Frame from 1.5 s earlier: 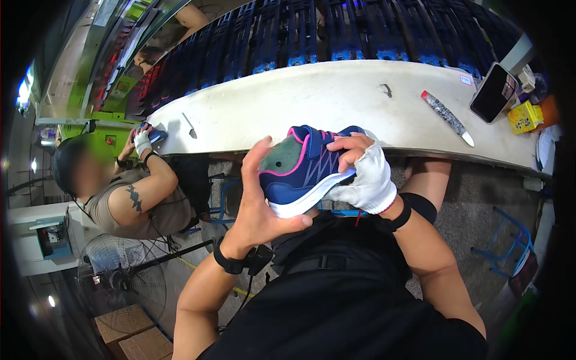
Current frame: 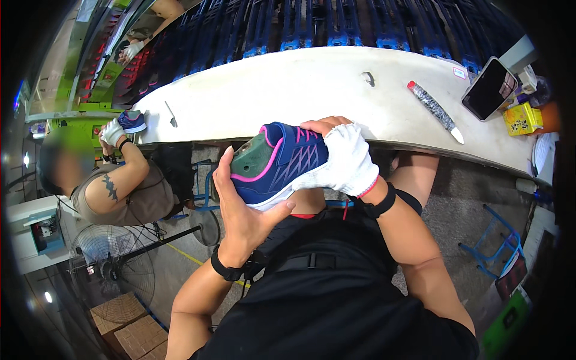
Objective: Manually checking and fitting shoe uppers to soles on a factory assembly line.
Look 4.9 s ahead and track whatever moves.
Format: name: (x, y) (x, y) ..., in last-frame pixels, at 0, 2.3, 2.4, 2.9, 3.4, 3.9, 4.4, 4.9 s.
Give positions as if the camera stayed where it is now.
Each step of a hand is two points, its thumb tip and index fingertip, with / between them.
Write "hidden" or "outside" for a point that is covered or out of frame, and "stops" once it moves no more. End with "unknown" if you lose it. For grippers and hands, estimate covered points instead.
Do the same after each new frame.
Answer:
navy and pink sneaker with white sole: (281, 165) (354, 117) (361, 119) (375, 95) hidden hidden hidden hidden
white and navy shoe sole: hidden hidden hidden hidden (150, 9) (150, 9) (150, 9) outside
left hand: (287, 200)/(228, 150) (268, 109)/(258, 88) (269, 105)/(256, 86) (278, 105)/(267, 87) (278, 110)/(268, 93) (269, 109)/(261, 95) (128, 34)/(116, 31) (140, 16)/(139, 15)
right hand: (294, 184)/(308, 125) (354, 182)/(411, 97) (367, 180)/(430, 98) (389, 126)/(457, 60) unknown

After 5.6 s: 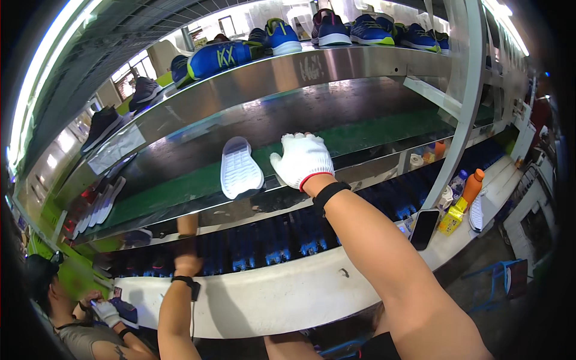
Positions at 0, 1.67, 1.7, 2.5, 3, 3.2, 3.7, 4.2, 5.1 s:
white and navy shoe sole: (239, 168) (244, 164) (241, 165) (384, 296) (323, 349) (323, 350) (317, 351) (298, 357) (282, 359)
navy shoe upper with pink laces: hidden (292, 307) (291, 308) (308, 323) (311, 326) (310, 327) (307, 328) (293, 336) (278, 342)
left hand: (198, 257)/(191, 240) (296, 350)/(308, 333) (299, 353)/(309, 336) (315, 330)/(299, 313) (313, 357)/(299, 351) (316, 359)/(297, 352) outside/(290, 356) (280, 349)/(287, 345) outside/(255, 346)
right hand: (276, 154)/(291, 146) (268, 170)/(265, 157) (269, 177)/(261, 165) (403, 302)/(401, 271) (331, 357)/(337, 342) (329, 359)/(339, 342) (325, 352)/(341, 342) outside/(318, 350) (305, 352)/(313, 338)

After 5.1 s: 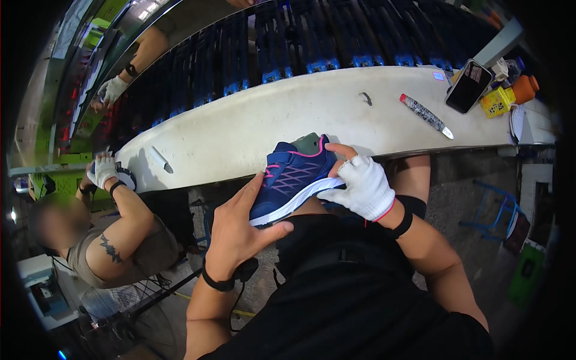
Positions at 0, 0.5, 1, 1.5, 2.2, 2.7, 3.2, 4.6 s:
white and navy shoe sole: (297, 201) (298, 188) (329, 209) (362, 193) (345, 206) (336, 213) (297, 186) (343, 114)
navy shoe upper with pink laces: (293, 174) (284, 173) (321, 168) (346, 157) (340, 164) (330, 169) (262, 167) (314, 121)
left hand: (286, 220)/(265, 179) (281, 199)/(250, 159) (305, 228)/(310, 179) (349, 199)/(338, 190) (347, 211)/(335, 165) (342, 227)/(339, 174) (263, 193)/(245, 161) (314, 144)/(293, 98)
right hand: (324, 193)/(335, 174) (310, 188)/(321, 171) (347, 188)/(363, 152) (350, 216)/(377, 158) (348, 226)/(356, 190) (338, 227)/(345, 203) (351, 122)/(343, 105) (344, 73)/(333, 51)

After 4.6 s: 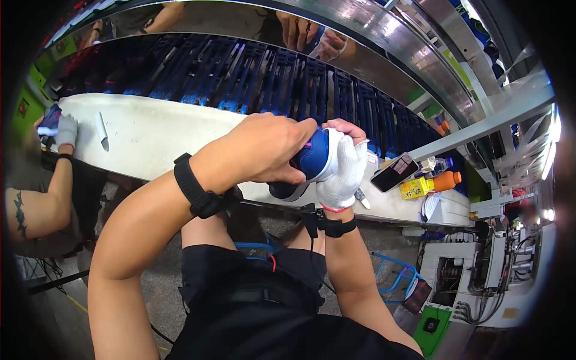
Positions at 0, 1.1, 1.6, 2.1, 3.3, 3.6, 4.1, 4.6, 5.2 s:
white and navy shoe sole: (328, 162) (319, 152) (329, 144) (277, 225) (220, 240) (216, 240) (224, 246) (250, 262) (229, 245)
navy shoe upper with pink laces: (304, 159) (298, 152) (300, 150) (276, 196) (220, 209) (213, 208) (217, 215) (237, 226) (224, 210)
left hand: (295, 176)/(295, 137) (308, 152)/(298, 116) (307, 153)/(302, 113) (263, 252)/(298, 184) (217, 260)/(173, 171) (211, 259)/(178, 178) (212, 260)/(191, 203) (228, 286)/(226, 189) (219, 257)/(196, 188)
right hand: (342, 137)/(339, 121) (336, 112)/(332, 99) (314, 153)/(308, 149) (277, 212)/(294, 195) (230, 236)/(251, 222) (225, 237)/(245, 223) (230, 241)/(250, 230) (250, 248)/(272, 232) (237, 238)/(259, 221)

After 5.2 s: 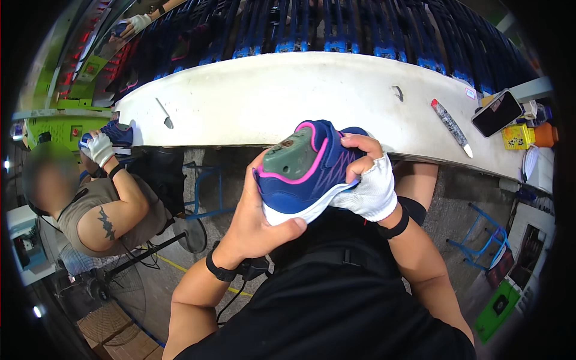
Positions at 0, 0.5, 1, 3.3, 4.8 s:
white and navy shoe sole: (315, 207) (318, 207) (316, 189) (396, 162) (392, 157)
navy shoe upper with pink laces: (309, 167) (307, 173) (305, 161) (398, 135) (395, 133)
left hand: (302, 223)/(273, 148) (307, 221)/(273, 151) (295, 193)/(261, 140) (353, 159)/(353, 114) (349, 159)/(347, 119)
right hand: (325, 196)/(350, 177) (325, 202)/(340, 137) (347, 141)/(343, 132) (429, 184)/(463, 132) (439, 175)/(461, 125)

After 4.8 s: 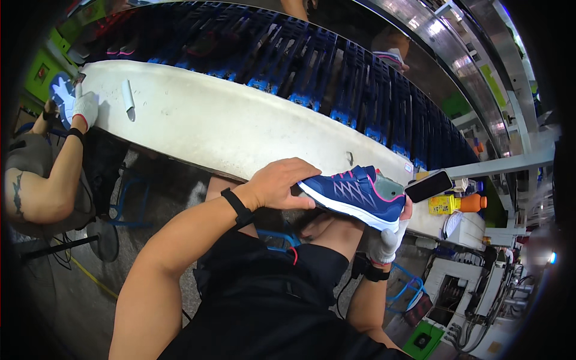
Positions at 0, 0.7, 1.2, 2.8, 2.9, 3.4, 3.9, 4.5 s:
navy shoe upper with pink laces: hidden hidden hidden hidden hidden (277, 139) (265, 137) (337, 177)
left hand: (311, 205)/(317, 171) (310, 195)/(317, 178) (303, 152)/(311, 152) (241, 55)/(240, 40) (235, 56)/(230, 35) (257, 126)/(275, 114) (265, 202)/(287, 191) (332, 189)/(356, 161)
right hand: (384, 228)/(404, 193) (378, 230)/(402, 193) (384, 224)/(404, 190) (421, 22)/(426, 35) (423, 21)/(426, 34) (413, 19)/(420, 28) outside outside

